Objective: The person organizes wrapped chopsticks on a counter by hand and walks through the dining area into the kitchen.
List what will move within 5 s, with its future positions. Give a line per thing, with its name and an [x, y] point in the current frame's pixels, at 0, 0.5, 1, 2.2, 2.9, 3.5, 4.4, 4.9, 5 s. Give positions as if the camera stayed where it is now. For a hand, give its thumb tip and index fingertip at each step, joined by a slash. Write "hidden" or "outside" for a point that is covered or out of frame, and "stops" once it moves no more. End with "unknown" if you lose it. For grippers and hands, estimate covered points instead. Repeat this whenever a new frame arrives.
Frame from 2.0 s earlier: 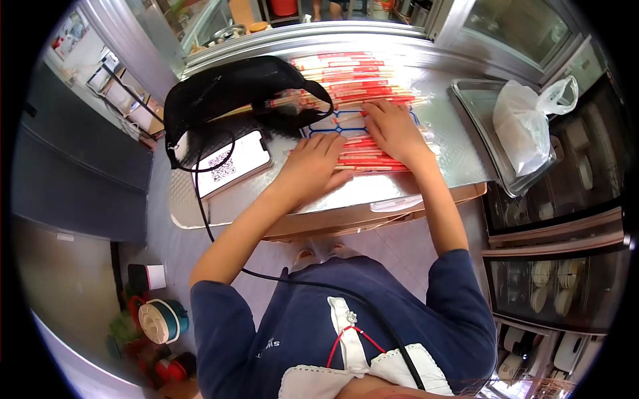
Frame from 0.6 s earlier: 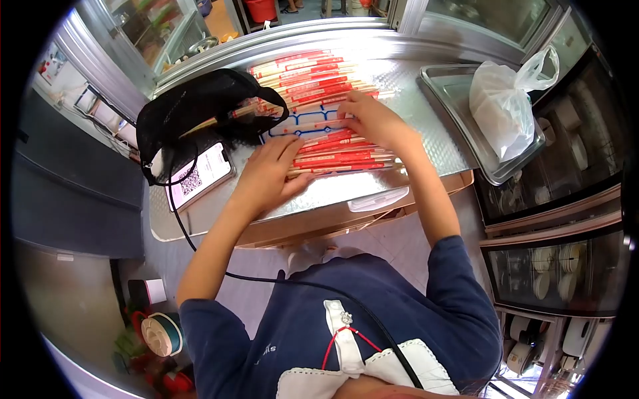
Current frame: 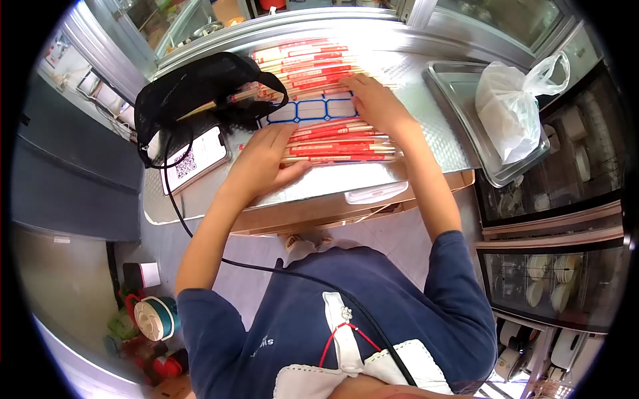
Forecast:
red wrapped chopstick pair: hidden [324, 92] [320, 121] hidden hidden hidden hidden hidden hidden
red wrapped chopstick pair: hidden hidden hidden hidden hidden hidden [314, 105] [316, 120] [316, 120]
right hand: [354, 97]/[343, 81] [349, 99]/[343, 83] [340, 118]/[334, 115] [359, 116]/[351, 118] [352, 94]/[347, 89] [357, 110]/[348, 109] [353, 108]/[344, 103] [337, 87]/[325, 76] [335, 89]/[325, 82]

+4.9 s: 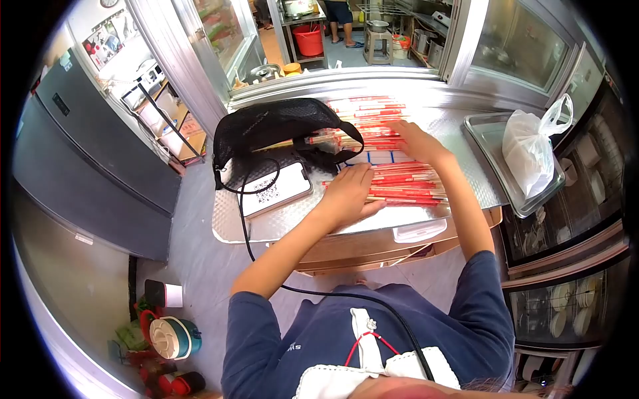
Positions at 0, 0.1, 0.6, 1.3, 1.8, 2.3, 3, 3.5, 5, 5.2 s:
left hand: [382, 203]/[372, 170] [382, 204]/[371, 172] [382, 203]/[374, 172] [383, 204]/[372, 172] [382, 204]/[372, 171] [382, 206]/[373, 168] [385, 209]/[371, 165] [388, 208]/[372, 154] [387, 209]/[371, 167] [388, 208]/[370, 167]
right hand: [401, 139]/[392, 129] [399, 141]/[391, 135] [420, 157]/[415, 154] [400, 142]/[391, 132] [398, 144]/[396, 141] [410, 161]/[400, 153] [407, 148]/[400, 144] [403, 158]/[399, 156] [408, 162]/[403, 158] [401, 146]/[398, 138]

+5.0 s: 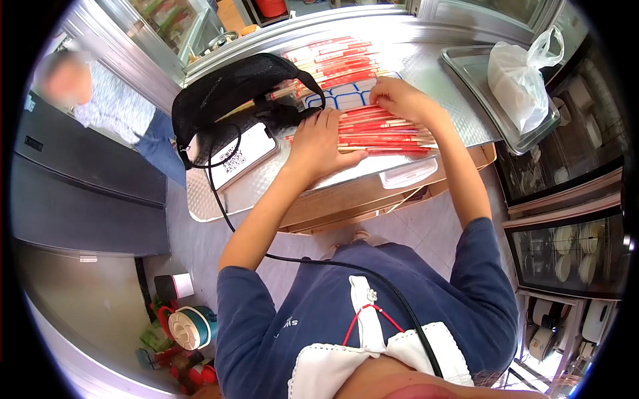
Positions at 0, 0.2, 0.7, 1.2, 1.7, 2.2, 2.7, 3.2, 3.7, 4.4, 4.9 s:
left hand: [362, 155]/[337, 112] [363, 153]/[337, 111] [361, 154]/[337, 113] [361, 154]/[338, 106] [368, 245]/[366, 199] [252, 370]/[145, 267] unknown
right hand: [379, 101]/[374, 97] [371, 84]/[366, 77] [370, 86]/[369, 81] [378, 100]/[374, 98] [408, 156]/[404, 125] [424, 226]/[430, 203] [233, 348]/[234, 331] [172, 369]/[174, 359] unknown

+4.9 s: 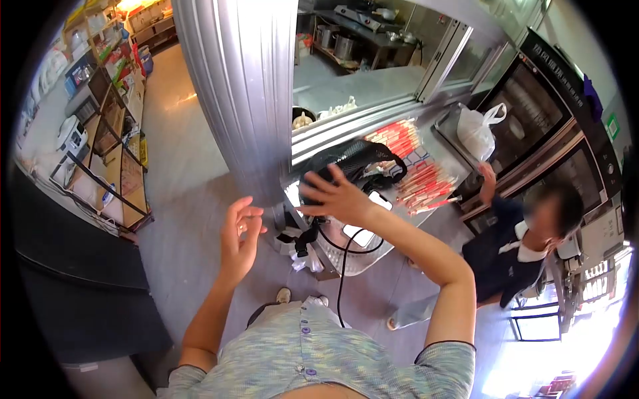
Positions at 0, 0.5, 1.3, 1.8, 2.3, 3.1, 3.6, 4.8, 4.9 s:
black waist bag: [347, 163] [359, 142] outside outside [364, 398] [350, 385] [385, 378] [349, 393] [344, 388]
left hand: [261, 223]/[252, 204] [254, 236]/[253, 227] [237, 313]/[230, 310] [229, 317]/[225, 318] [257, 317]/[255, 317] [287, 309]/[283, 303] [308, 323]/[309, 320] [358, 388]/[364, 380] outside/[368, 398]
right hand: [328, 209]/[302, 207] [365, 112]/[352, 104] outside outside outside outside/[374, 396] [411, 396]/[397, 384] [372, 398]/[370, 393] [361, 395]/[357, 391]

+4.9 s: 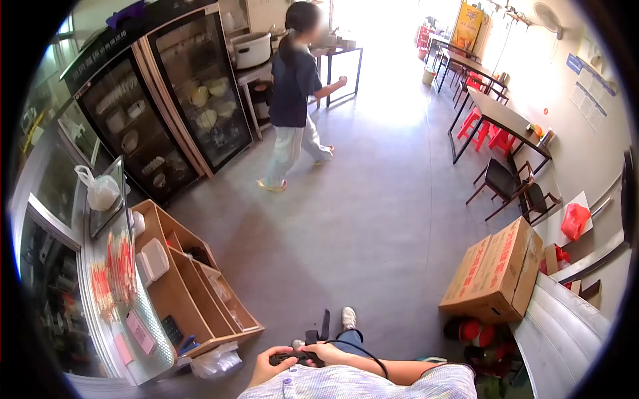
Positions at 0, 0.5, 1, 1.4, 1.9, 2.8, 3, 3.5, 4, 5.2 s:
black waist bag: [305, 358] [391, 314] [405, 304] [395, 310] [388, 324] [261, 364] [253, 351] [223, 376] [203, 395] [201, 385]
left hand: [296, 361]/[292, 353] [391, 316]/[382, 312] [399, 306]/[388, 301] [403, 312]/[387, 301] [386, 332]/[382, 328] [264, 366]/[272, 356] [245, 353]/[253, 346] [214, 376]/[215, 363] [202, 397]/[208, 391] [199, 388]/[204, 381]
right hand: [303, 349]/[298, 352] [387, 306]/[379, 310] [399, 296]/[393, 300] [389, 305]/[383, 311] [442, 325]/[440, 326] [256, 351]/[245, 344] [265, 338]/[258, 335] [236, 383]/[237, 377] [121, 315]/[117, 319] [124, 315]/[119, 320]

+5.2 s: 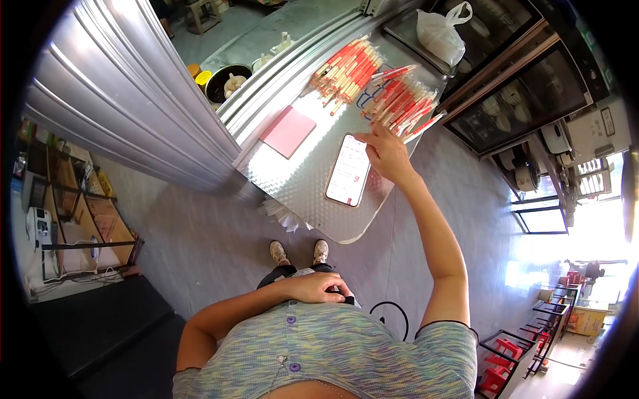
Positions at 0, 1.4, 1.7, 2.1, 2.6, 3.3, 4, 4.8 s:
black waist bag: [343, 297] [345, 299] [344, 300] [345, 298] [372, 341] [450, 383] [491, 379] [522, 368]
left hand: [343, 302]/[348, 296] [345, 303]/[350, 297] [345, 304]/[348, 298] [348, 297]/[347, 294] [377, 338]/[374, 337] [452, 384]/[446, 384] [499, 381]/[493, 381] [524, 369]/[520, 369]
right hand: [371, 147]/[358, 138] [360, 206]/[351, 195] [368, 196]/[361, 186] [350, 309]/[353, 294] [377, 350]/[383, 343] [446, 389]/[451, 385] [482, 385]/[484, 384] [519, 373]/[517, 372]

